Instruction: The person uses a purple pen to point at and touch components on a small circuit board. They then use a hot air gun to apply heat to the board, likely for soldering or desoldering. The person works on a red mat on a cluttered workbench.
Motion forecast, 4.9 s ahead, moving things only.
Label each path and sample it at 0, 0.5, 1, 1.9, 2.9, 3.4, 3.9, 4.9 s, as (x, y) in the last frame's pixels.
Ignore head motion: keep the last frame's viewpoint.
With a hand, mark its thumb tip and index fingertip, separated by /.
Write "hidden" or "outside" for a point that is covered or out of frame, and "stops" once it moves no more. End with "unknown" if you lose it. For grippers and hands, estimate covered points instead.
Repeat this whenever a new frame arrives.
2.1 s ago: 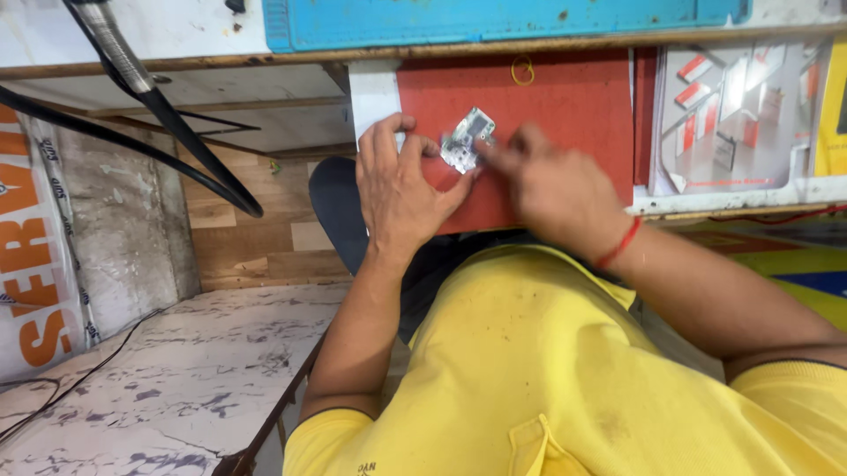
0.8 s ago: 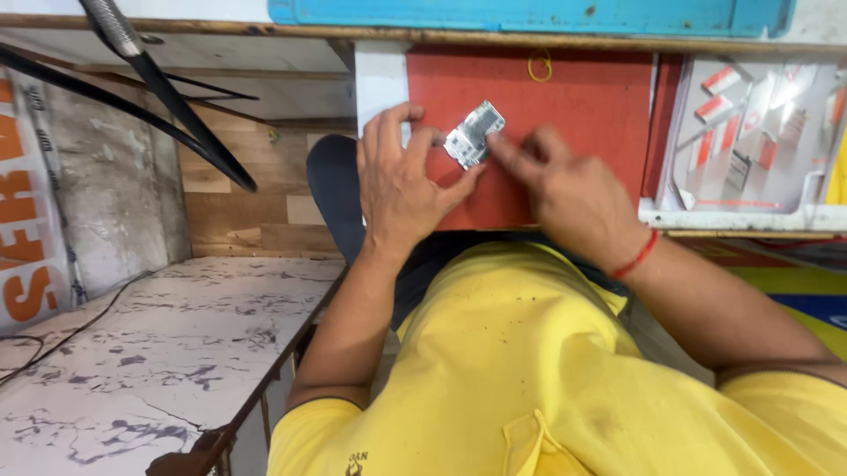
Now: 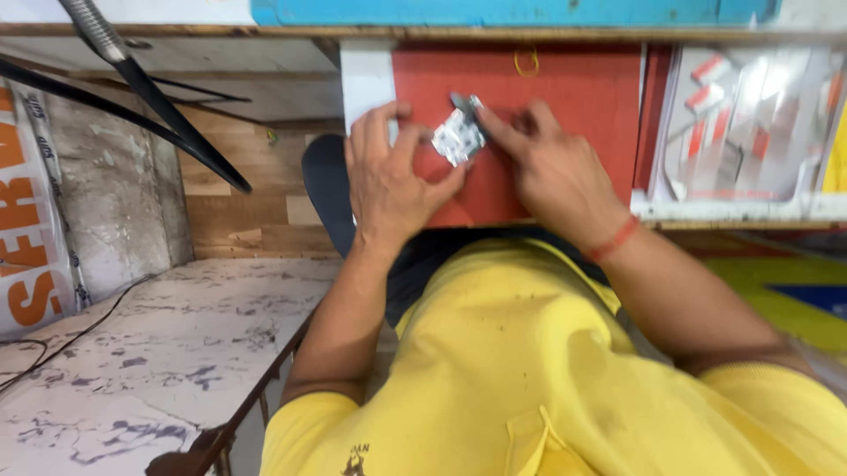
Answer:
purple and teal toothbrush: (468, 108) (465, 112) (441, 127) (455, 135) (478, 124) (471, 102) (463, 111) (468, 121)
right hand: (524, 153)/(482, 108) (523, 149)/(479, 109) (505, 171)/(457, 130) (511, 173)/(461, 138) (538, 167)/(490, 121) (529, 143)/(489, 102) (520, 158)/(474, 114) (526, 161)/(481, 122)

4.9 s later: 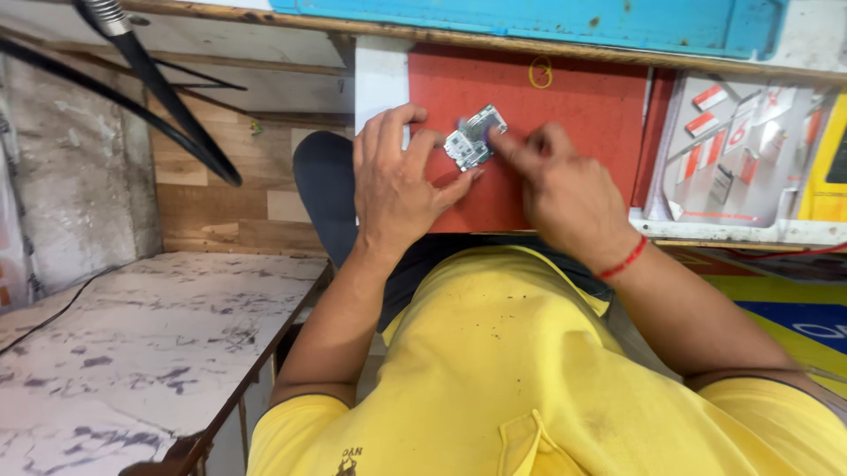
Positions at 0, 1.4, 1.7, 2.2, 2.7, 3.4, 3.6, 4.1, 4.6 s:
purple and teal toothbrush: (482, 132) (489, 135) (473, 124) (470, 175) (467, 162) (488, 150) (473, 161) (482, 140) (486, 127)
left hand: (468, 176)/(437, 146) (462, 178)/(425, 137) (463, 179)/(435, 145) (467, 181)/(425, 125) (460, 174)/(434, 137) (468, 178)/(440, 142) (465, 177)/(439, 140) (465, 178)/(431, 151) (467, 179)/(435, 147)
right hand: (535, 176)/(495, 134) (543, 174)/(502, 134) (530, 165)/(489, 123) (532, 211)/(486, 164) (523, 201)/(475, 160) (542, 195)/(495, 153) (524, 199)/(474, 163) (532, 174)/(488, 139) (538, 162)/(502, 122)

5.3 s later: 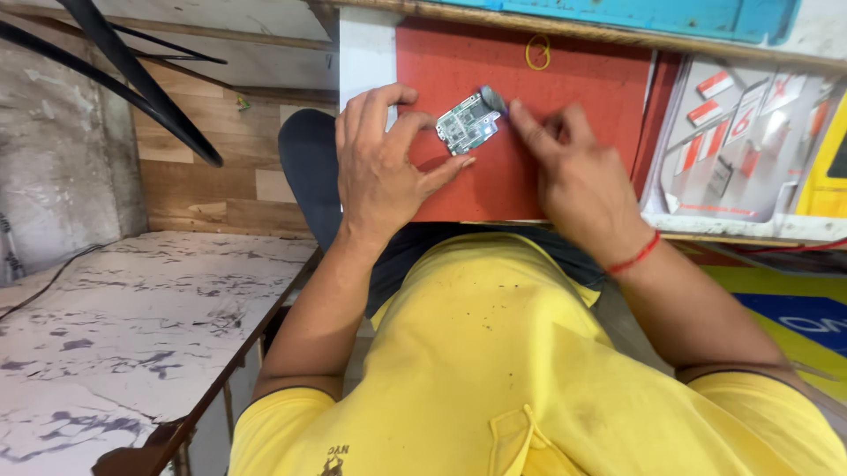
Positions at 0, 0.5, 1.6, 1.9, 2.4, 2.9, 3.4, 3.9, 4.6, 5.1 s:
small green circuit board: (468, 123) (469, 123) (452, 142) (452, 142) (458, 135) (463, 130) (453, 137) (454, 138) (454, 130) (451, 137)
purple and teal toothbrush: (500, 106) (490, 105) (619, 122) stops
black hot air gun with hose: hidden hidden outside outside (395, 150) (304, 161) (300, 188) (323, 182) (345, 184) (329, 186)
left hand: (466, 162)/(431, 128) (462, 164)/(427, 127) outside (204, 77)/(113, 17) (461, 260)/(395, 192) (388, 138)/(392, 134) (384, 149)/(379, 140) (404, 140)/(384, 122) (425, 152)/(405, 134) (411, 148)/(390, 130)
right hand: (549, 155)/(515, 106) (545, 153)/(505, 105) (526, 133)/(542, 70) (473, 77)/outside (454, 169)/(446, 143) (508, 143)/(465, 86) (493, 129)/(470, 94) (494, 122)/(468, 93) stops

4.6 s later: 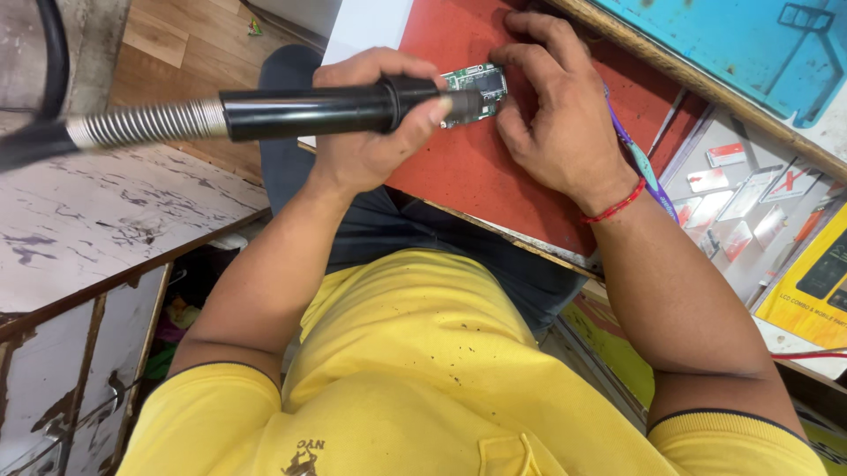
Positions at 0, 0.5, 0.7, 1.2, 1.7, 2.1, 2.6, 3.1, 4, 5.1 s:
small green circuit board: (475, 87) (469, 94) (473, 75) (471, 82) (471, 83) (471, 86) (474, 79) (471, 76) (474, 79) (466, 70)
black hot air gun with hose: (331, 110) (312, 101) (329, 112) (325, 114) (329, 101) (326, 101) (337, 103) (330, 104) (335, 90) (337, 102)
left hand: (437, 94)/(420, 68) (423, 80)/(405, 54) (434, 86)/(416, 56) (434, 98)/(418, 66) (426, 81)/(412, 60) (431, 90)/(418, 74) (441, 97)/(429, 70) (434, 91)/(419, 62) (442, 81)/(432, 59) (443, 104)/(425, 71)
right hand: (512, 100)/(502, 60) (512, 97)/(503, 60) (513, 94)/(508, 49) (512, 96)/(504, 49) (512, 94)/(506, 40) (512, 95)/(505, 46) (510, 99)/(501, 44) (511, 94)/(502, 39) (513, 93)/(504, 42) (505, 91)/(496, 40)

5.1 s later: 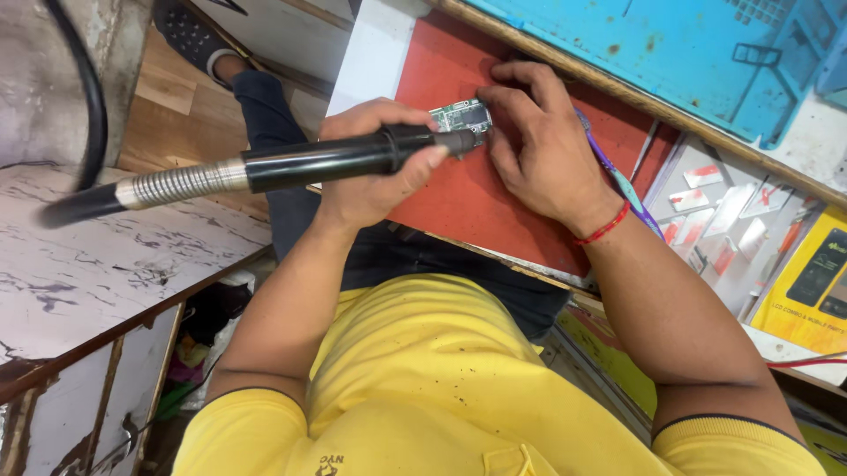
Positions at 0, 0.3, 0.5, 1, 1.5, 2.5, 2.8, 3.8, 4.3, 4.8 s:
black hot air gun with hose: (344, 159) (331, 154) (341, 165) (356, 163) (341, 157) (322, 157) (337, 151) (349, 165) (347, 158) (321, 153)
left hand: (442, 154)/(423, 125) (426, 129)/(413, 113) (433, 146)/(416, 118) (446, 157)/(431, 133) (427, 144)/(416, 126) (417, 129)/(400, 111) (432, 141)/(417, 116) (443, 160)/(422, 129) (445, 140)/(421, 110) (405, 113)/(384, 91)

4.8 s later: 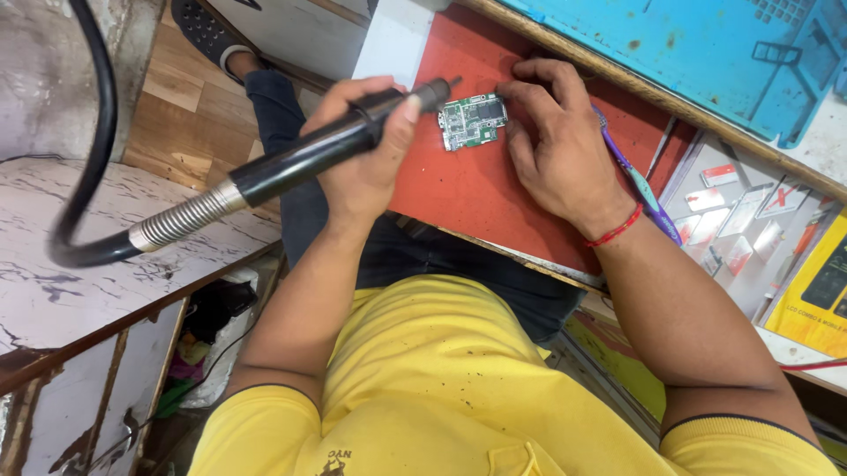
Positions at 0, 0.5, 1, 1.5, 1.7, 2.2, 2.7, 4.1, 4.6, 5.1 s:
small green circuit board: (471, 122) (469, 124) (477, 118) (483, 112) (484, 117) (479, 117) (479, 115) (469, 122) (470, 116) (485, 105)
black hot air gun with hose: (328, 145) (336, 149) (326, 149) (332, 151) (332, 148) (346, 155) (333, 161) (354, 158) (357, 164) (352, 166)
left hand: (413, 105)/(392, 84) (427, 114)/(407, 93) (418, 111)/(399, 93) (430, 123)/(410, 103) (422, 112)/(403, 95) (436, 131)/(415, 110) (428, 146)/(413, 122) (448, 140)/(430, 112) (450, 145)/(428, 114) (441, 142)/(419, 116)
right hand: (512, 125)/(503, 88) (504, 144)/(488, 93) (483, 149)/(495, 90) (491, 141)/(499, 88) (493, 146)/(497, 92) (497, 146)/(493, 89) (507, 140)/(501, 86) (499, 137)/(493, 92) (503, 131)/(500, 88) (517, 121)/(516, 79)

